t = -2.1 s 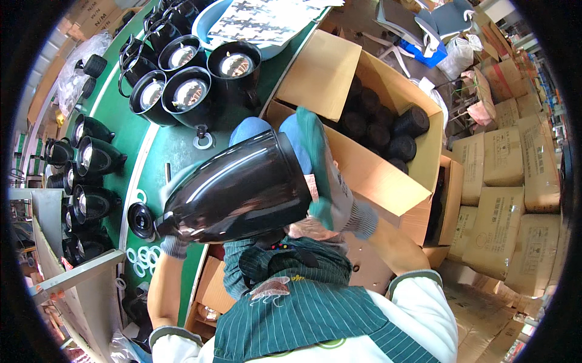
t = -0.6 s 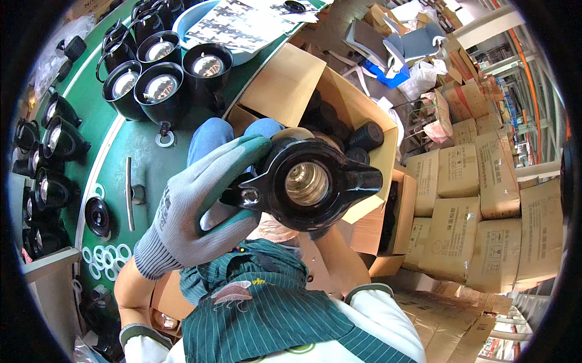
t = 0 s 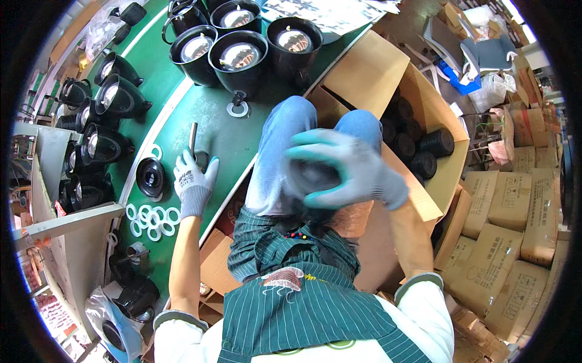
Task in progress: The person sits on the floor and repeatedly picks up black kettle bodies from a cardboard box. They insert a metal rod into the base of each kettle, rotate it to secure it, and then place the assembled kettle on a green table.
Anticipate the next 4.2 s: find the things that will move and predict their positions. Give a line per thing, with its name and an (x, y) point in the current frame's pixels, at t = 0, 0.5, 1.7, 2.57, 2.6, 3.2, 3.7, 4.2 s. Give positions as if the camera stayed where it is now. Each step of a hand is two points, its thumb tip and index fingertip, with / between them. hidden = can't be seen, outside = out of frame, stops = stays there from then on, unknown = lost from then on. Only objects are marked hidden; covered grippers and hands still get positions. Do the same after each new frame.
black kettle: (314, 186) (303, 192) (303, 202) (292, 212) (292, 211) (298, 211) stops
metal T-handle wrench: (194, 152) (296, 147) (313, 169) (275, 184) (275, 182) (292, 153) (308, 173) (313, 180)
left hand: (208, 162)/(182, 149) (277, 177)/(279, 137) (357, 140)/(364, 140) (297, 179)/(274, 160) (299, 180)/(272, 158) (315, 195)/(283, 170) (305, 215)/(304, 173) (292, 204)/(315, 155)
right hand: (316, 200)/(298, 147) (378, 139)/(326, 120) (315, 276)/(326, 254) (342, 166)/(314, 139) (342, 166)/(315, 141) (305, 115)/(292, 122) (342, 152)/(329, 161) (359, 204)/(345, 187)

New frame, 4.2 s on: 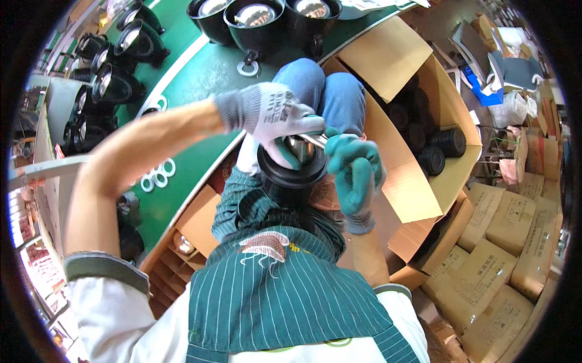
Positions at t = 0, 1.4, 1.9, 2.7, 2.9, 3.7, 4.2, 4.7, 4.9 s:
black kettle: (291, 174) (150, 42) outside outside stops
black kettle: (141, 17) (141, 17) (141, 17) outside (169, 35) (273, 125) (203, 124) (230, 134) (264, 135)
metal T-handle wrench: (309, 139) (192, 118) stops
left hand: (284, 163)/(317, 117) (143, 82)/(105, 66) outside (93, 11)/outside (117, 81)/(126, 45) (224, 114)/(226, 101) (239, 115)/(236, 98) (253, 120)/(250, 99) (263, 119)/(264, 96)
right hand: (353, 169)/(341, 151) (231, 25)/(228, 22) (283, 94)/(272, 89) (211, 50)/outside (189, 69)/(172, 11) (349, 180)/(372, 160) (421, 128)/(419, 131) (406, 179)/(429, 177) (419, 165)/(446, 158)

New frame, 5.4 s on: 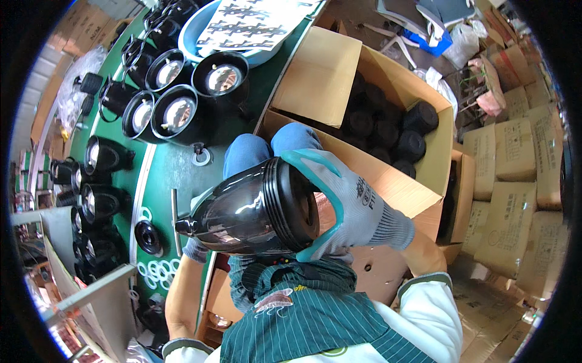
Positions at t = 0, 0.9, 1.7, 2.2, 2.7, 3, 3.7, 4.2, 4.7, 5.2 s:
black kettle: (241, 209) (268, 226) (261, 225) (249, 223) (247, 210) (267, 203) (320, 200) (322, 212) (307, 214) (286, 220)
black round base cap: (293, 203) (320, 222) (330, 215) (311, 217) (296, 201) (339, 179) hidden hidden hidden (272, 213)
left hand: (219, 204)/(224, 191) (234, 222)/(248, 208) (221, 217)/(219, 196) (207, 215)/(206, 195) (208, 210)/(209, 194) (214, 222)/(205, 187) (294, 295)/(256, 256) (286, 307)/(254, 284) (281, 304)/(187, 228) (191, 220)/(170, 213)
right hand: (307, 264)/(290, 156) (310, 280)/(283, 189) (312, 248)/(315, 177) (308, 237)/(305, 171) (296, 252)/(293, 160) (327, 170)/(313, 155) (317, 211)/(347, 169) (314, 226)/(346, 191) (316, 216)/(335, 178) (265, 225)/(260, 183)

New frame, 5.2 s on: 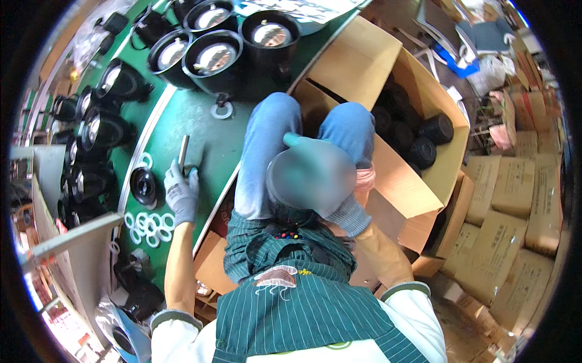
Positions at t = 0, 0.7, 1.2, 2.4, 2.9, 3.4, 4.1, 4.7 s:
black kettle: (305, 189) (295, 210) (295, 210) (295, 210) (295, 210) (296, 206) (158, 105) (135, 44)
metal T-handle wrench: (184, 163) (313, 161) (296, 173) (300, 166) (304, 205) (182, 145) (185, 156) (187, 164)
black round base cap: (296, 177) (296, 202) (296, 202) (296, 202) (296, 202) (293, 192) (209, 33) hidden
left hand: (197, 172)/(175, 160) (305, 178)/(295, 154) (323, 127)/(346, 131) (311, 199)/(290, 153) (286, 222)/(316, 189) (198, 150)/(181, 135) (139, 154)/(108, 134) (121, 49)/(115, 45)
right hand: (297, 183)/(298, 140) (323, 139)/(311, 122) (304, 273)/(314, 246) (314, 135)/(294, 134) (336, 213)/(331, 200) (293, 239)/(302, 182) (249, 71)/(228, 76) (273, 123)/(264, 127)

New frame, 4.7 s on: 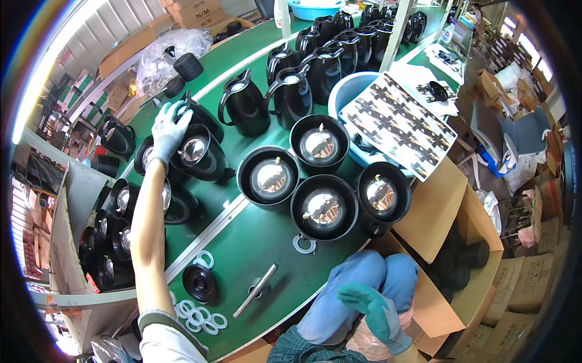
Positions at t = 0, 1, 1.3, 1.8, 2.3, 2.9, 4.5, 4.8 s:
black kettle: (202, 153) (312, 280) (297, 276) (220, 262) (282, 302) (309, 310) (332, 287) (331, 284)
black round base cap: hidden hidden hidden hidden hidden (401, 335) (418, 318) (410, 310)
left hand: (185, 122)/(177, 110) (272, 353)/(283, 334) (305, 312)/(297, 279) (327, 296)/(320, 271) (339, 309)/(338, 285) (348, 329)/(354, 306) (302, 329)/(299, 318) (319, 340)/(323, 332)
right hand: (368, 302)/(347, 286) outside/(392, 344) outside/(421, 350) (457, 258)/(463, 256) (457, 261)/(475, 260) (396, 353)/(414, 337) (437, 343)/(426, 299) (423, 327)/(417, 300)

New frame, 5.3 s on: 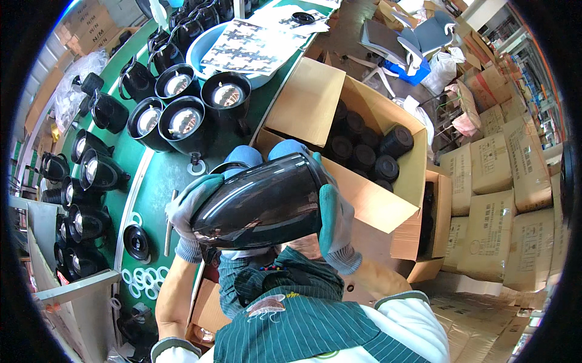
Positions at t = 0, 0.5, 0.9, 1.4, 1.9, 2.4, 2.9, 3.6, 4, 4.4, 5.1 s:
black kettle: (257, 203) (263, 196) (253, 200) (281, 218) (266, 215) (254, 213) (259, 220) (251, 240) (251, 216) (253, 218) (237, 217)
black round base cap: (317, 191) (326, 179) (327, 190) (329, 199) (321, 187) (301, 183) (289, 198) (280, 228) (304, 196) (316, 188) (301, 207)
left hand: (209, 194)/(211, 179) (208, 203)/(209, 185) (213, 195)/(199, 176) (240, 211)/(241, 196) (230, 214)/(225, 199) (235, 230)/(242, 219) (261, 236)/(264, 211) (273, 251)/(277, 225) (223, 218)/(215, 197) (209, 219)/(202, 200) (208, 218)/(204, 198)
right hand: (318, 190)/(309, 170) (329, 160)/(304, 142) (334, 174)/(316, 142) (340, 184)/(332, 171) (328, 165)/(331, 158) (308, 222)/(305, 182) (311, 241)/(298, 190) (308, 285)/(284, 253) (313, 243)/(312, 174) (317, 214)/(306, 176) (293, 217)/(285, 160)

